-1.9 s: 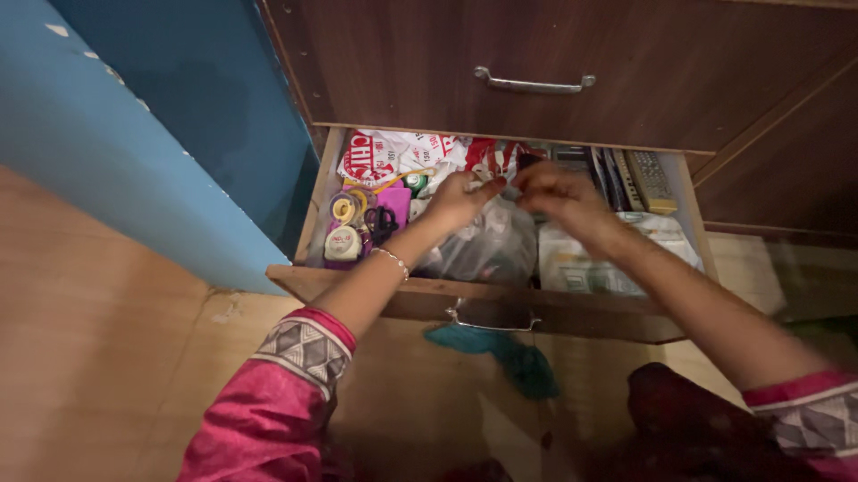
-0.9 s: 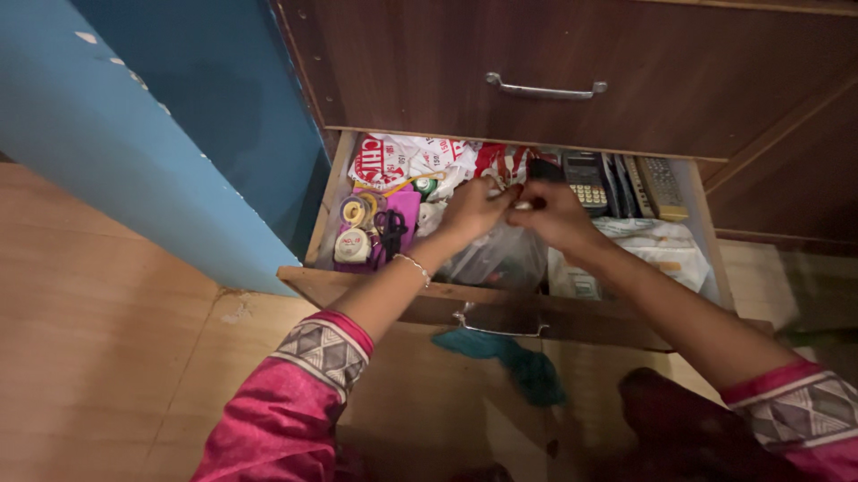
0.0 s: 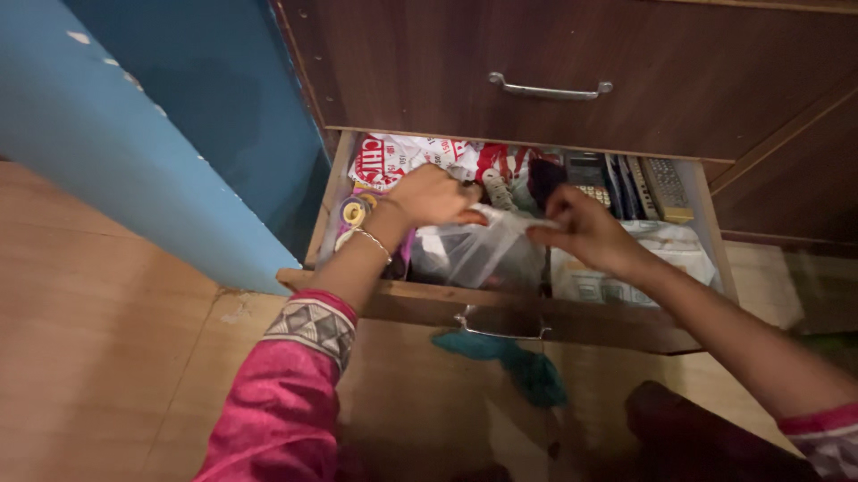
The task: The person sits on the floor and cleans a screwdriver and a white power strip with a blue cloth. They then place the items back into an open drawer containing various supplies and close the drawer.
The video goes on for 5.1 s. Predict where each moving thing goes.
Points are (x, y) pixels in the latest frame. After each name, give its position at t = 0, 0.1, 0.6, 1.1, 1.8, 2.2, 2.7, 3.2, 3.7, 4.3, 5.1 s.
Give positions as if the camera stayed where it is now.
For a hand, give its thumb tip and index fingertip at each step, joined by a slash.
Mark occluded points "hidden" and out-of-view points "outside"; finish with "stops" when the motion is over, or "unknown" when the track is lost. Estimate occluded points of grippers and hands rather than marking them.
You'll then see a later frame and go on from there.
clear plastic bag of devices: (479, 253) (479, 252) (485, 254) (485, 250) (493, 254) (493, 268) (485, 258) (487, 263) (469, 247) (518, 177) (490, 214)
left hand: (483, 223)/(457, 198) (478, 220)/(456, 197) (458, 212)/(440, 197) (449, 213)/(432, 196) (478, 236)/(467, 206) (483, 246)/(488, 231) (480, 261)/(480, 228) (480, 273)/(472, 238) (453, 221)/(437, 209) (410, 172)/(413, 171) (499, 200)/(476, 172)
right hand: (532, 233)/(545, 221) (541, 250)/(553, 231) (572, 294)/(558, 276) (583, 319)/(572, 300) (534, 189)/(539, 178) (498, 226)/(486, 212) (491, 278)/(480, 225) (488, 250)/(474, 218) (495, 235)/(489, 223) (581, 164)/(570, 159) (522, 224)/(504, 206)

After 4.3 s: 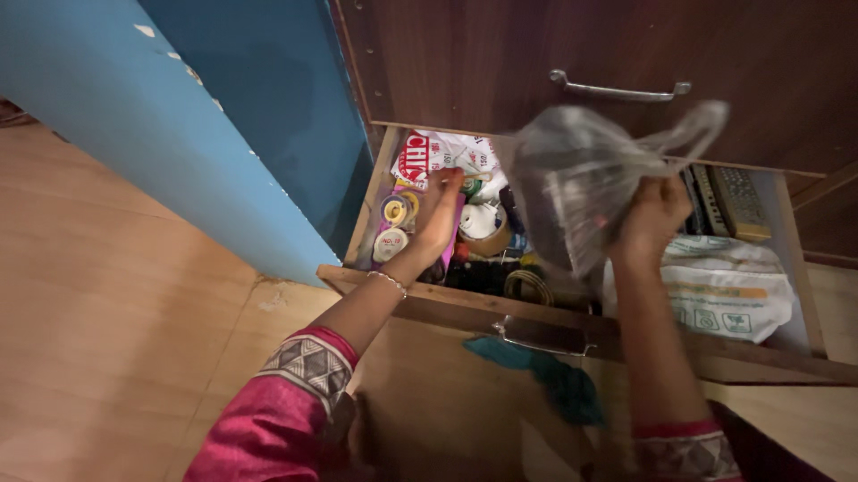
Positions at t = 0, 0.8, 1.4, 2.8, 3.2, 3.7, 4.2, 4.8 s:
clear plastic bag of devices: (574, 187) (539, 225) (548, 251) (531, 269) (532, 266) (535, 265) (523, 259) (523, 259)
left hand: (459, 176)/(461, 173) (555, 213)/(528, 179) (561, 272)/(555, 231) (512, 305)/(528, 228) (520, 298)/(526, 229) (507, 266)/(505, 217) (521, 335)/(541, 280) (512, 341)/(544, 287)
right hand: (647, 177)/(634, 171) (574, 238)/(555, 217) (534, 257)/(519, 245) (555, 265)/(562, 246) (556, 261)/(567, 245) (596, 241)/(596, 234) (549, 212)/(560, 179) (546, 216)/(566, 197)

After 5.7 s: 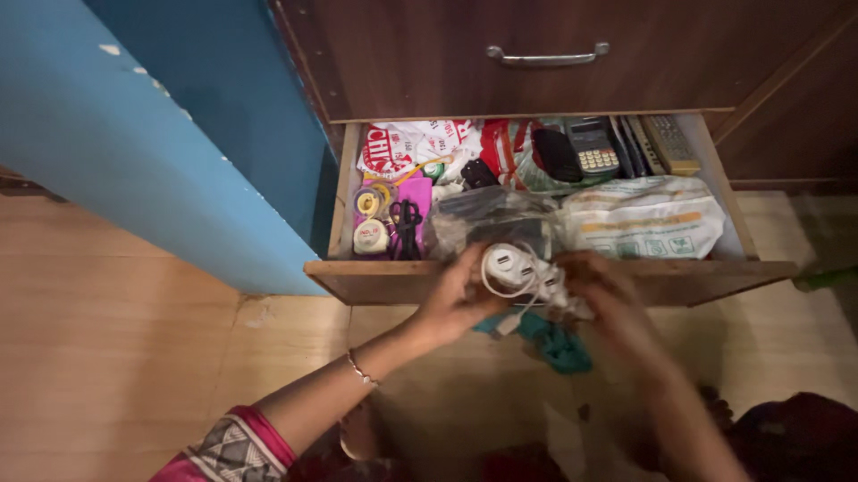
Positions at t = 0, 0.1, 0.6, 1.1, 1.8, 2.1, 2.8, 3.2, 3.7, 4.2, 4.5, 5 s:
white power strip: (531, 277) (515, 278) (527, 262) (499, 285) (437, 273) (507, 274) (533, 304) (514, 263) (530, 309) (534, 350) (543, 268) (538, 276)
blue cloth: (550, 340) (550, 340) (550, 340) (550, 340) (550, 340) (550, 340) (550, 340) (550, 340) (550, 340) (550, 333) (540, 326) (685, 308)
left hand: (508, 306)/(503, 248) (513, 294)/(504, 244) (538, 271)/(532, 237) (510, 275)/(512, 243) (464, 283)/(466, 229) (511, 314)/(524, 247) (511, 336)/(546, 280) (500, 285)/(514, 239) (511, 337)/(523, 288) (514, 336)/(526, 337) (528, 265)/(543, 251) (517, 283)/(526, 260)
right hand: (581, 285)/(574, 259) (559, 294)/(546, 270) (515, 292)/(542, 278) (572, 283)/(574, 269) (777, 282)/(773, 261) (630, 324)/(634, 250) (545, 306)/(541, 291) (612, 287)/(606, 273) (565, 363)/(557, 331) (536, 368)/(543, 348) (554, 347)/(559, 336) (693, 287)/(696, 296)

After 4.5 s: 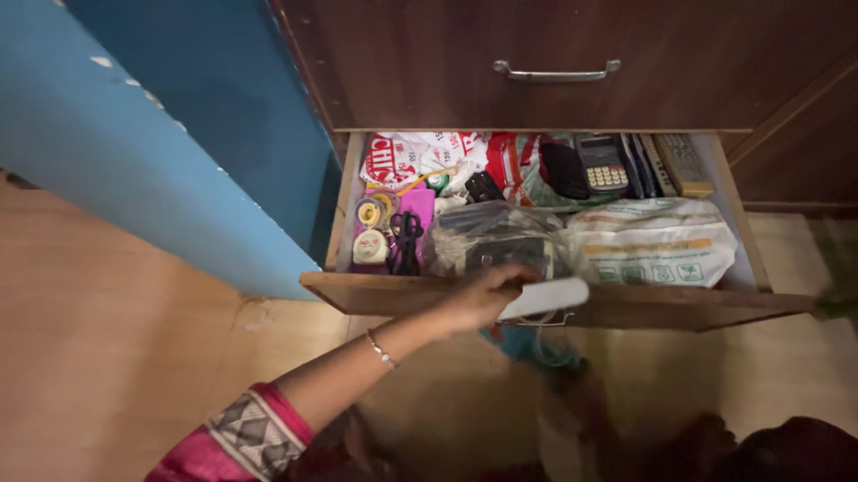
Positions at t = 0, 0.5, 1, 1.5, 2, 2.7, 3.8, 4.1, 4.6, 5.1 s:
white power strip: (540, 297) (535, 304) (525, 327) (575, 332) (587, 302) (458, 223) (463, 228) (485, 255) (480, 252) (480, 263)
blue cloth: (539, 348) (666, 407) (412, 480) (562, 396) (557, 395) (438, 402) (634, 357) (567, 294) (518, 257) (499, 267)
left hand: (525, 292)/(542, 279) (513, 310)/(524, 286) (487, 277)/(498, 264) (514, 305)/(510, 271) (544, 308)/(560, 248) (455, 220)/(470, 210) (438, 209)/(462, 234) (465, 238)/(475, 265) (472, 243)/(472, 244) (483, 274)/(471, 275)
right hand: (552, 371)/(558, 359) (698, 327)/(702, 335) (524, 324)/(529, 321) (588, 313)/(583, 308) (616, 250)/(597, 262) (486, 317)/(487, 292) (620, 328)/(614, 316) (551, 259)/(550, 226) (509, 260)/(500, 228) (501, 273)/(504, 258)

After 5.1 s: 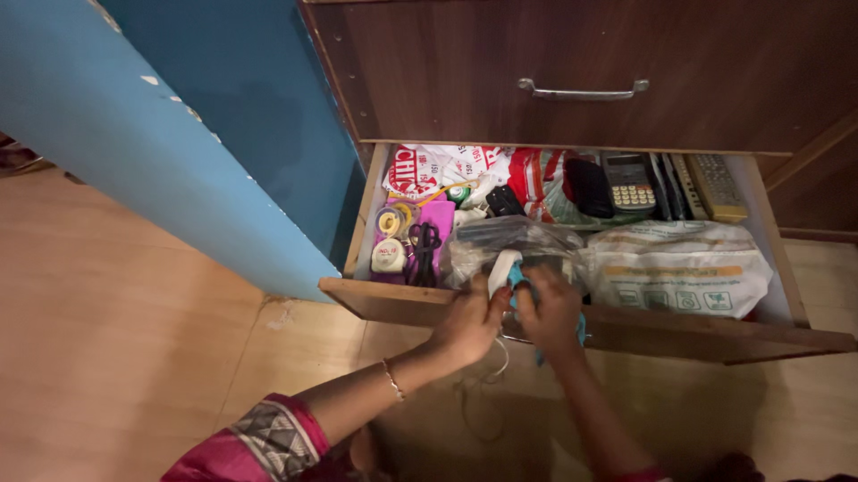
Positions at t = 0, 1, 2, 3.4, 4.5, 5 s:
blue cloth: (523, 285) (528, 307) (531, 270) (525, 278) (519, 271) (511, 273)
left hand: (503, 288)/(491, 288) (490, 266)/(492, 269) (486, 255)/(502, 260) (495, 256)/(506, 259) (493, 250)/(502, 247) (485, 245)/(502, 256)
right hand: (521, 288)/(524, 273) (525, 281)/(523, 266) (538, 280)/(530, 245) (521, 287)/(526, 260) (521, 287)/(514, 256) (518, 288)/(515, 270)

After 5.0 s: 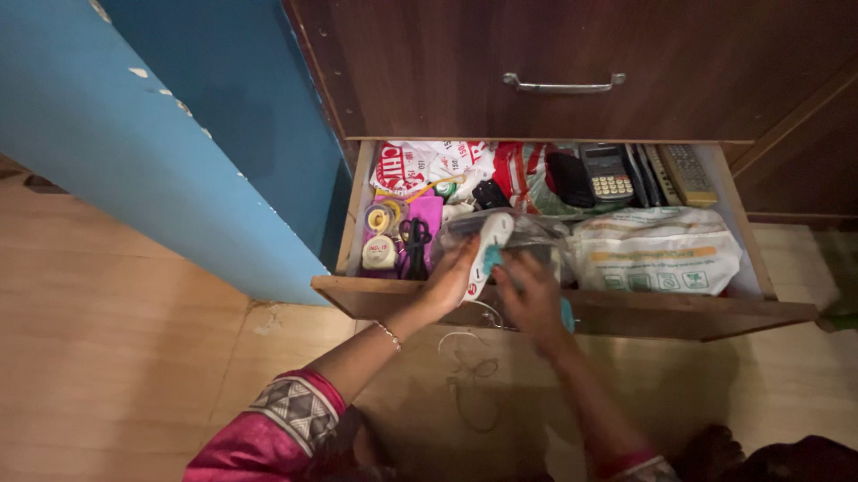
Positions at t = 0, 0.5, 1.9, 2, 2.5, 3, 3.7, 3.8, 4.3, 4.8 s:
white power strip: (487, 254) (487, 255) (479, 247) (479, 247) (483, 251) (499, 246) (501, 265) (503, 264) stops
blue cloth: (499, 262) (495, 266) (486, 294) (491, 301) (498, 304) (488, 283) (507, 310) (511, 313) (483, 288) (478, 284)
left hand: (472, 235)/(489, 246) (477, 242)/(487, 245) (463, 236)/(470, 231) (461, 234)/(477, 236) (474, 245)/(490, 245) (481, 283)/(471, 220) (485, 297)/(491, 248) (491, 294)/(495, 247) (477, 292)/(467, 226) (473, 290)/(464, 229)
right hand: (506, 277)/(503, 259) (505, 285)/(497, 258) (491, 317)/(474, 291) (502, 310)/(486, 284) (511, 308)/(493, 282) (499, 298)/(480, 278) (511, 285)/(489, 266) (520, 277)/(498, 256) (473, 308)/(469, 291) (478, 311)/(466, 296)

